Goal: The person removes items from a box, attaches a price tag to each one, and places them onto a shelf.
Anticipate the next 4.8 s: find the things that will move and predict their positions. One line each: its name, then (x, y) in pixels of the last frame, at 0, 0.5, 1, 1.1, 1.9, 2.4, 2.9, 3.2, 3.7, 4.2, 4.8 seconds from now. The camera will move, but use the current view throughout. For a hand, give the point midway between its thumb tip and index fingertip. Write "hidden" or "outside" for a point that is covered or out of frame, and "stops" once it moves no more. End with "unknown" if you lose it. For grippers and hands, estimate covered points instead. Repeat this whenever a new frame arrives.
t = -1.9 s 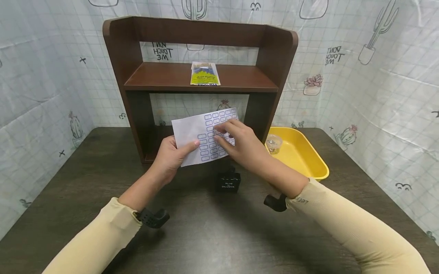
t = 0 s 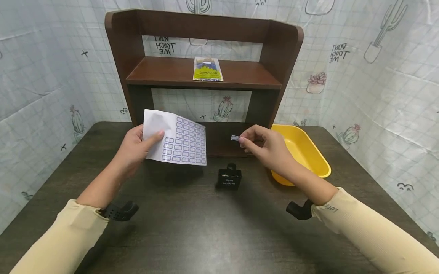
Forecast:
white sheet of blue-bordered labels: (176, 140) (171, 204) stops
small blue-bordered price label: (235, 139) (245, 153) (242, 160) (241, 161) (234, 180) stops
small blue-bordered price label: (169, 140) (159, 194) stops
left hand: (174, 131) (169, 177) (176, 171) (188, 168) (232, 175) (231, 178) (236, 179) (235, 178) (235, 178) (234, 178) (234, 172)
right hand: (248, 143) (257, 157) (253, 163) (253, 165) (246, 183) (244, 186) (244, 186) (244, 186) (247, 184) (244, 176) (244, 176)

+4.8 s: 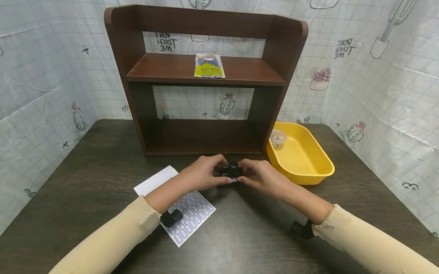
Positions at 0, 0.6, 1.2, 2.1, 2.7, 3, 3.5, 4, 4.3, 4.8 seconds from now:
black perfume bottle: (232, 173) (231, 174) (231, 174) (192, 142) (182, 141) stops
small blue-bordered price label: (233, 180) (232, 179) (232, 179) (191, 144) (182, 143) stops
left hand: (235, 170) (140, 96) (146, 110) stops
right hand: (246, 175) (245, 174) (245, 174) (205, 140) (195, 137) (196, 138) (196, 138) (218, 146) (247, 151) (293, 131)

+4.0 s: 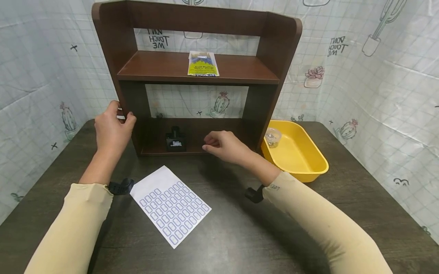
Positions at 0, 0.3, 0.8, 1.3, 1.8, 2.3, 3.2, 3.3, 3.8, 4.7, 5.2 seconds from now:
small clear round container of metal pieces: (272, 138) (272, 138) (272, 138) (272, 138) (272, 138) (272, 136) (279, 128) (281, 128) (281, 133) (234, 171) (225, 181)
right hand: (212, 146) (242, 150) (287, 129) (287, 124) (282, 130) (278, 135) (286, 125) (288, 125) (287, 130) (241, 169) (233, 179)

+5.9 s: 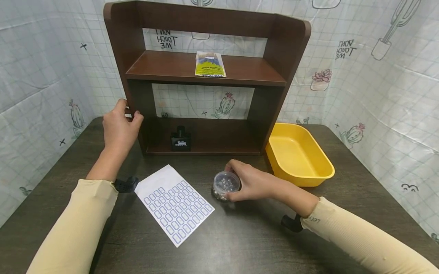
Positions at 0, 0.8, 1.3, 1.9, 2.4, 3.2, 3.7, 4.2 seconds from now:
white sheet of blue-bordered labels: (174, 204) (174, 204) (174, 203) (174, 202) (169, 193) (184, 151) (204, 140) (212, 140)
small blue-bordered price label: (162, 190) (162, 190) (161, 192) (161, 192) (158, 181) (167, 148) (190, 141) (203, 142)
left hand: (143, 110) (157, 161) (164, 184) (165, 185) (166, 168) (168, 137) (189, 134) (201, 136)
right hand: (233, 184) (232, 184) (233, 185) (233, 185) (233, 185) (234, 176) (229, 151) (221, 143)

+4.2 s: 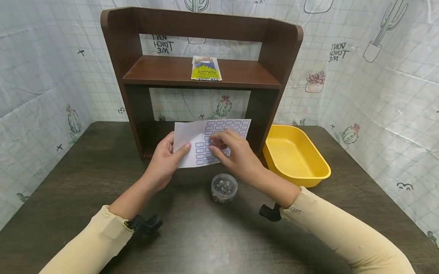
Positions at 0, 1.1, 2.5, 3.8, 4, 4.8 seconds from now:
white sheet of blue-bordered labels: (209, 142) (210, 142) (213, 141) (167, 165) (164, 198) (164, 222)
small blue-bordered price label: (200, 145) (205, 145) (206, 144) (231, 147) (233, 153) (236, 165)
left hand: (198, 138) (206, 141) (205, 140) (160, 145) (167, 171) (174, 186)
right hand: (218, 145) (217, 145) (218, 147) (244, 148) (246, 154) (248, 166)

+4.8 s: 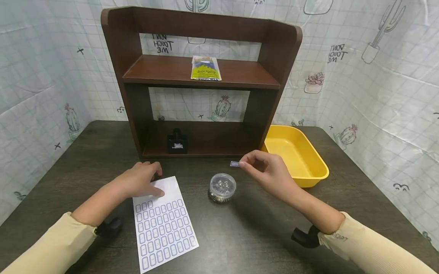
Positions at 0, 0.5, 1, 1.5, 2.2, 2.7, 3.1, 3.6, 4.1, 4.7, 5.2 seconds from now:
small blue-bordered price label: (235, 164) (234, 169) (234, 179) (229, 195) (226, 201) stops
left hand: (173, 185) (220, 182) (232, 185) (231, 186) (231, 186) (232, 186) (232, 186) (231, 185) (232, 186) (230, 184) (202, 139)
right hand: (247, 166) (246, 172) (247, 181) (242, 196) (239, 202) (239, 202) (239, 202) (238, 195) (234, 188) stops

